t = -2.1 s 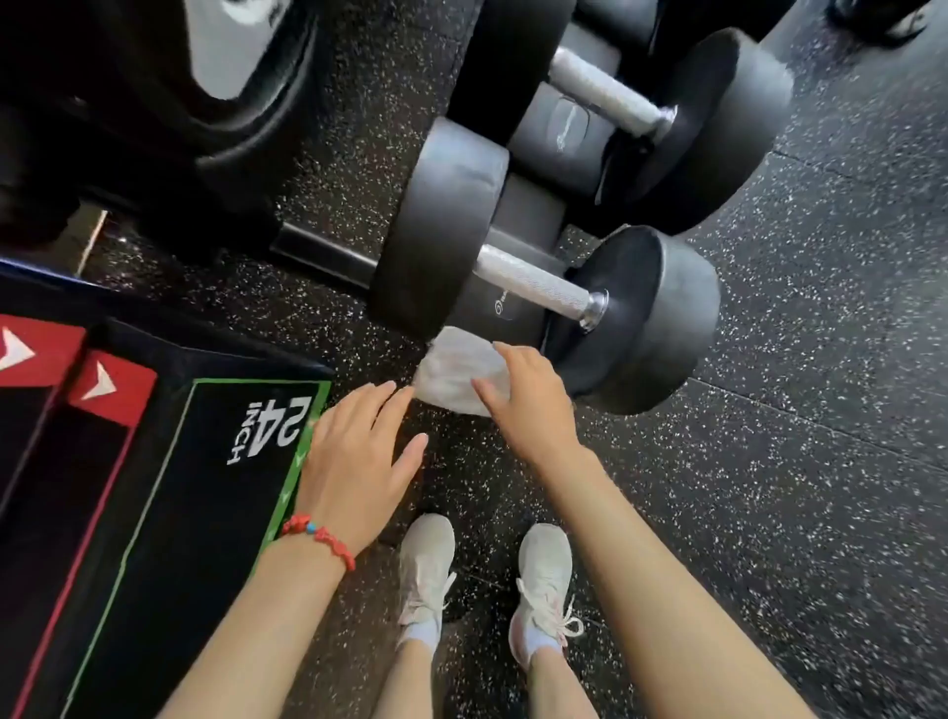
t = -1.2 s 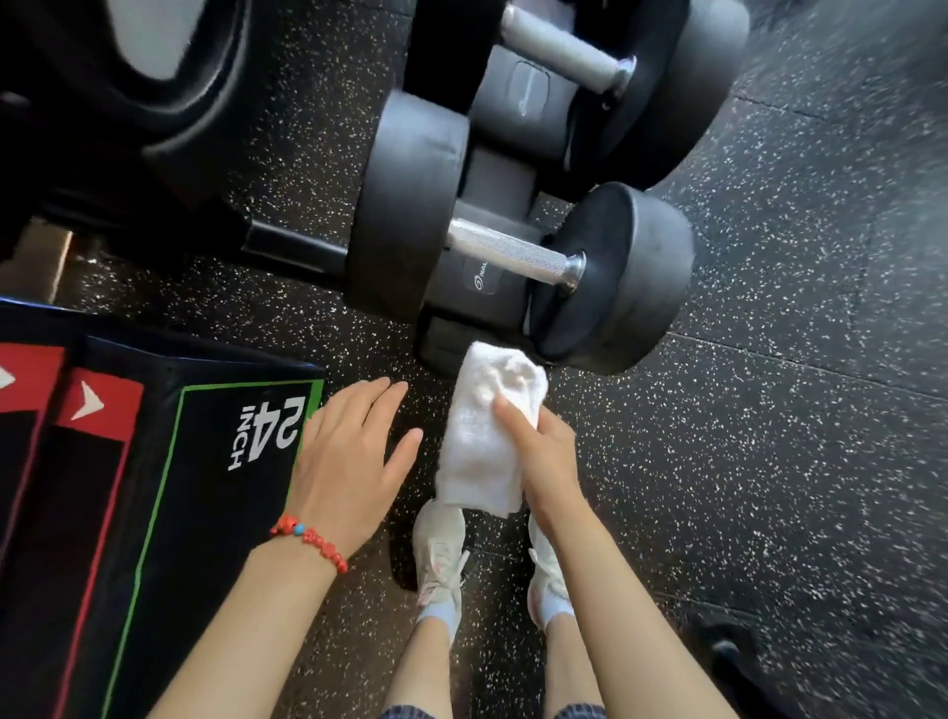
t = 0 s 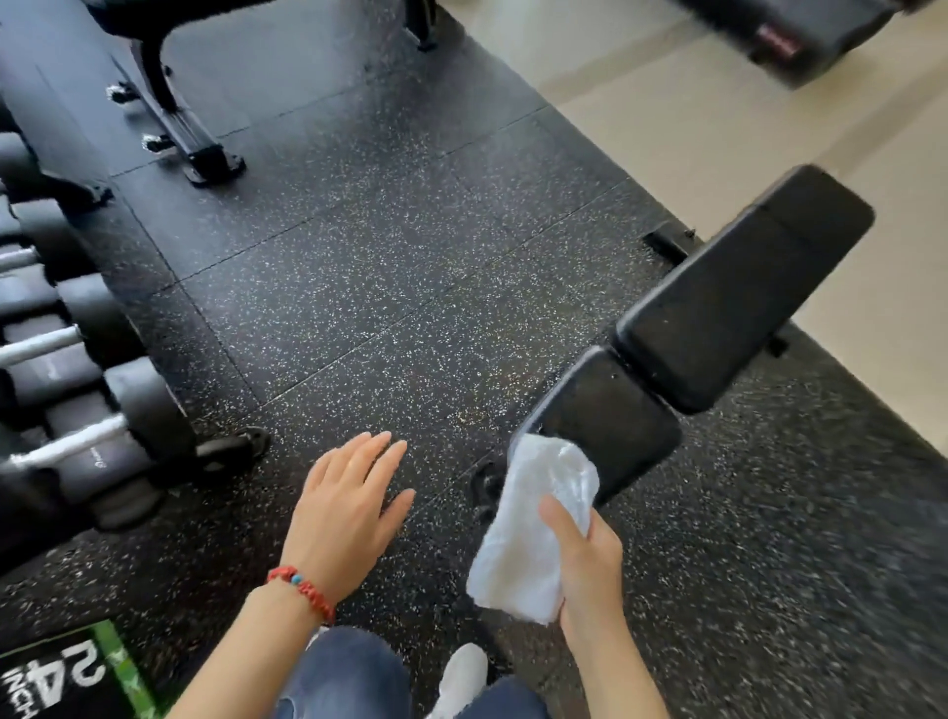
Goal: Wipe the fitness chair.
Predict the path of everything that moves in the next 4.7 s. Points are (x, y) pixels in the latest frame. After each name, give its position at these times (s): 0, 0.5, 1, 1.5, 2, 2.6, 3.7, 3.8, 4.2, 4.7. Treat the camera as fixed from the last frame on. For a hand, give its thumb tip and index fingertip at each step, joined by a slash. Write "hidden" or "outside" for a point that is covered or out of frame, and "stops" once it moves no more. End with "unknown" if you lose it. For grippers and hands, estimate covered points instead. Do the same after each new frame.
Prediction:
white towel: (530, 525) (669, 466) (637, 411) (592, 417) (588, 419) (546, 440) (577, 428) (590, 419) (596, 443) (602, 462)
left hand: (414, 468)/(395, 459) (565, 435)/(524, 434) (564, 405)/(534, 403) (550, 452)/(522, 448) (536, 479)/(517, 455) (536, 480)/(511, 462) (542, 472)/(521, 450) (546, 476)/(525, 453) (546, 484)/(527, 459) (521, 483)/(511, 456)
right hand: (537, 502)/(537, 503) (671, 443)/(674, 450) (630, 397)/(638, 395) (582, 411)/(589, 408) (588, 419)/(584, 399) (541, 435)/(539, 419) (577, 425)/(573, 414) (592, 412)/(588, 401) (592, 446)/(592, 430) (593, 460)/(602, 447)

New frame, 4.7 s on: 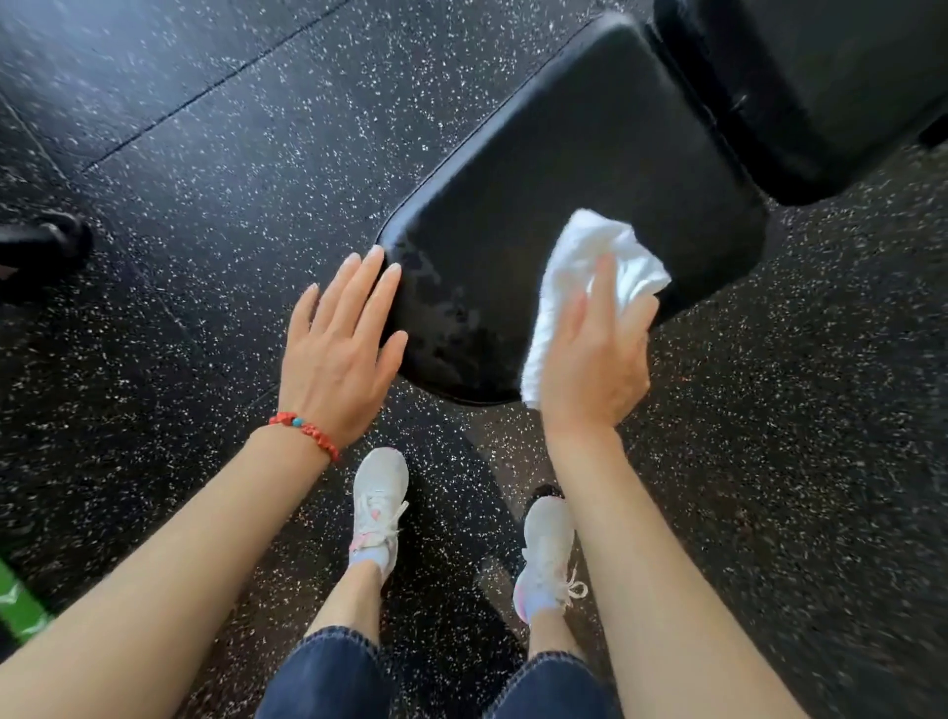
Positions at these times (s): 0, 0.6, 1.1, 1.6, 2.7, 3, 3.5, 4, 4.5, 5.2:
white towel: (588, 293) (489, 304) (466, 306) (636, 185) (734, 3) (792, 95) (822, 59) outside outside outside
left hand: (398, 327)/(388, 269) (390, 327)/(388, 267) (399, 326)/(394, 267) (536, 260)/(522, 200) (646, 141)/(619, 82) (643, 138)/(616, 83) (720, 63)/(690, 16) (753, 74)/(725, 18) (753, 73)/(721, 20) (757, 72)/(727, 16)
right hand: (567, 288)/(595, 261) (481, 296)/(503, 270) (450, 290)/(479, 264) (627, 168)/(652, 129) outside (769, 87)/(804, 51) (805, 45)/(824, 14) outside outside outside

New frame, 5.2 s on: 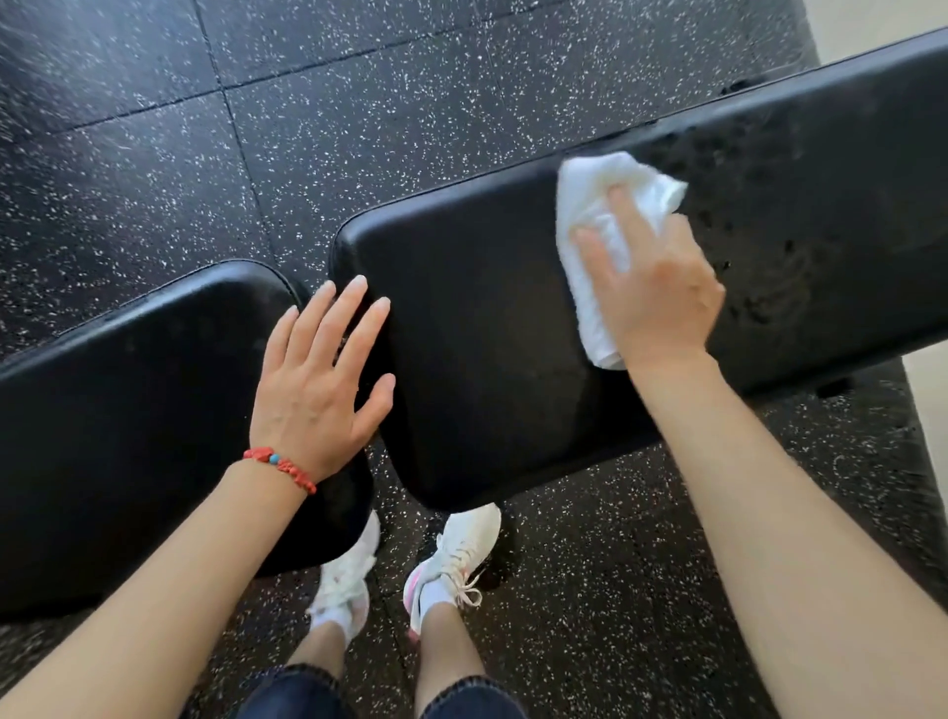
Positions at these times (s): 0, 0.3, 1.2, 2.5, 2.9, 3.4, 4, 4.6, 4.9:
white towel: (607, 242) (498, 363) (722, 332) (654, 171) (707, 164) (750, 187) (761, 282) (907, 260) outside
left hand: (386, 365)/(377, 297) (386, 366)/(374, 298) (520, 353)/(507, 291) (601, 277)/(581, 215) (645, 262)/(622, 203) (657, 257)/(633, 201) (693, 274)/(675, 224) (770, 266)/(750, 211) (775, 262)/(751, 209)
right hand: (575, 231)/(608, 193) (473, 351)/(507, 319) (697, 318)/(723, 292) (650, 152)/(661, 131) (693, 148)/(701, 131) (726, 186)/(753, 151) (750, 270)/(753, 239) (909, 247)/(912, 219) outside

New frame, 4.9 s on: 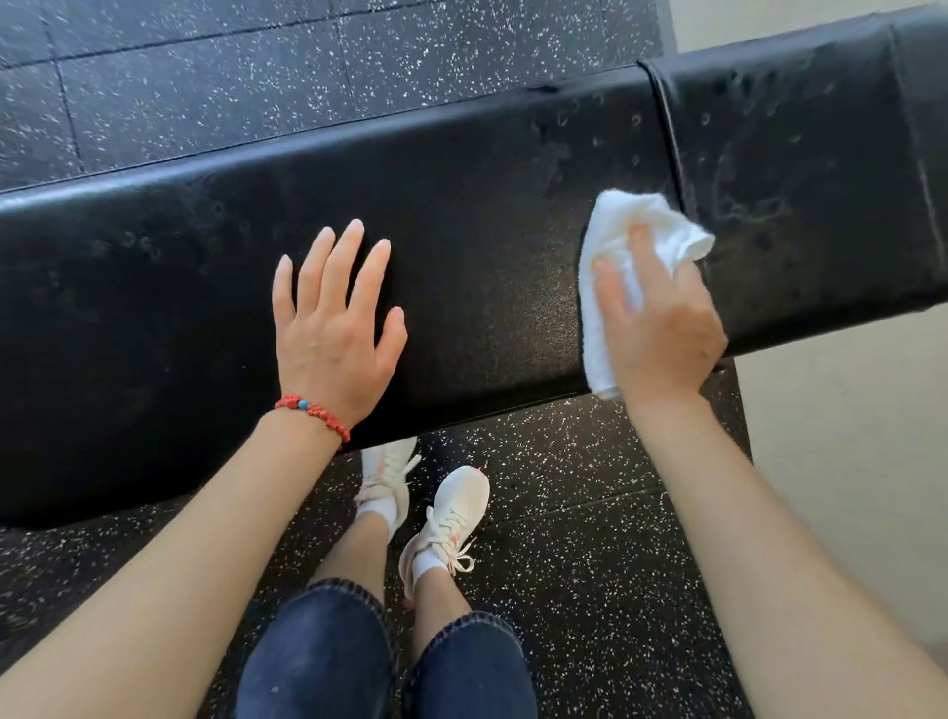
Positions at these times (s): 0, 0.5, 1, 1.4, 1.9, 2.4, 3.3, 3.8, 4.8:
white towel: (631, 277) (625, 188) (609, 111) (740, 165) (730, 106) (671, 89) (757, 118) (786, 177) (886, 174)
left hand: (391, 301)/(374, 243) (466, 197)/(450, 138) (465, 200)/(449, 140) (535, 193)/(525, 137) (606, 195)/(597, 133) (606, 193)/(595, 135) (638, 182)/(629, 121) (645, 188)/(637, 130) (719, 203)/(731, 140)
right hand: (602, 257)/(631, 231) (586, 173)/(613, 153) (583, 78)/(612, 57) (716, 146)/(746, 120) (709, 84)/(732, 65) (653, 59)/(665, 44) (745, 95)/(759, 80) (774, 152)/(792, 143) (872, 150)/(911, 139)

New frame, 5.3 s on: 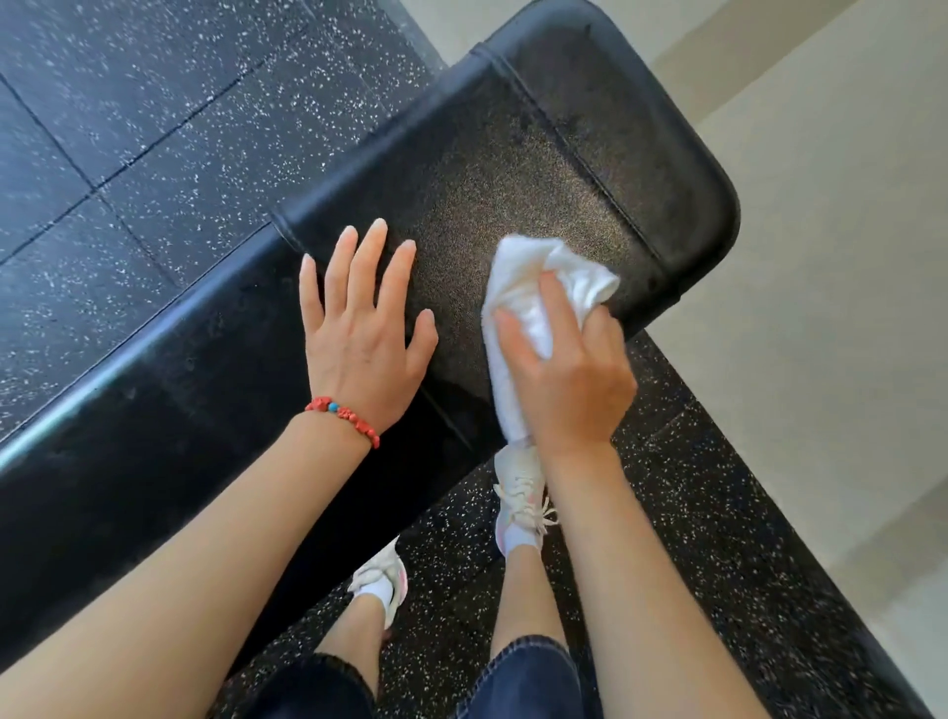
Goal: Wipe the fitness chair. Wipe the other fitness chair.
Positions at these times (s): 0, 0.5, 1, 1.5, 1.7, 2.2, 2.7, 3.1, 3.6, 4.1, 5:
white towel: (536, 317) (605, 160) (609, 129) (707, 294) (734, 381) outside hidden hidden hidden hidden hidden
left hand: (422, 304)/(399, 243) (463, 242)/(437, 180) (463, 242)/(437, 178) (477, 279)/(449, 211) (492, 321)/(457, 242) (827, 493)/(851, 289) unknown
right hand: (509, 302)/(545, 282) (572, 138)/(616, 98) (576, 117)/(607, 74) (699, 256)/(722, 224) (727, 338)/(763, 290) outside unknown

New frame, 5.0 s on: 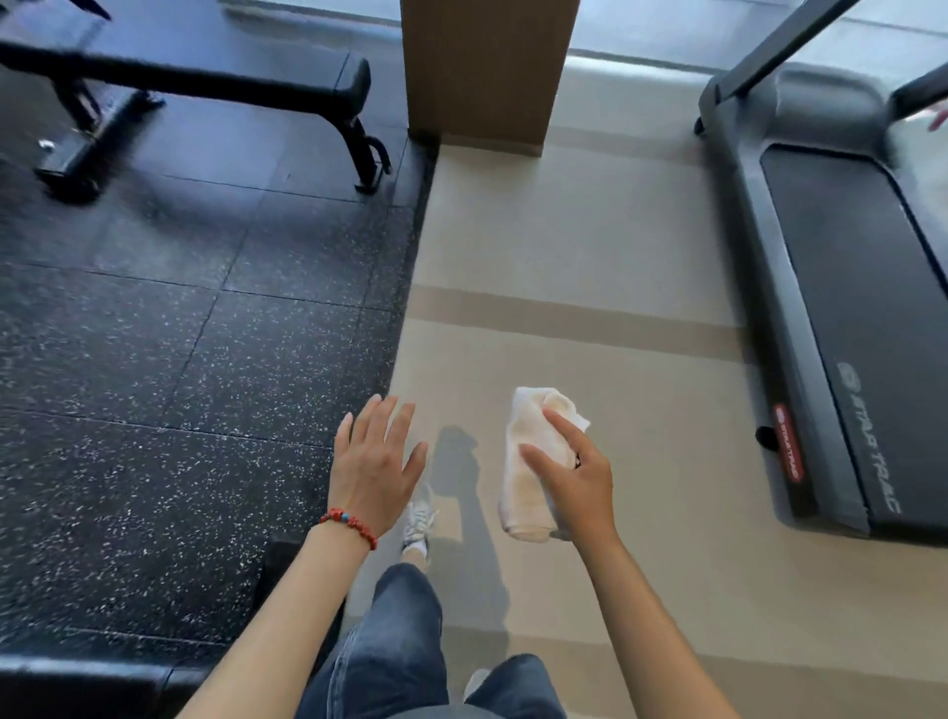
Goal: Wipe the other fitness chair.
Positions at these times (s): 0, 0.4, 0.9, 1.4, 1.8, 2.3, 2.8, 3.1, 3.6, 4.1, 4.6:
white towel: (539, 460) (461, 268) (414, 116) (354, 33) outside outside (346, 59) (351, 79) (352, 80) (354, 65) (339, 58)
left hand: (423, 442)/(406, 424) (358, 252)/(349, 250) (332, 114)/(322, 124) (279, 10)/(270, 24) outside outside (310, 47)/(307, 49) (315, 77)/(314, 72) (315, 80)/(314, 72) (315, 81)/(313, 72) (288, 72)/(286, 64)
right hand: (522, 446)/(544, 410) (450, 261)/(465, 227) (404, 114)/(412, 82) (346, 26)/(353, 8) outside outside (341, 57)/(350, 52) (343, 80)/(352, 73) (351, 84)/(347, 74) (346, 61)/(356, 57) (330, 55)/(338, 53)

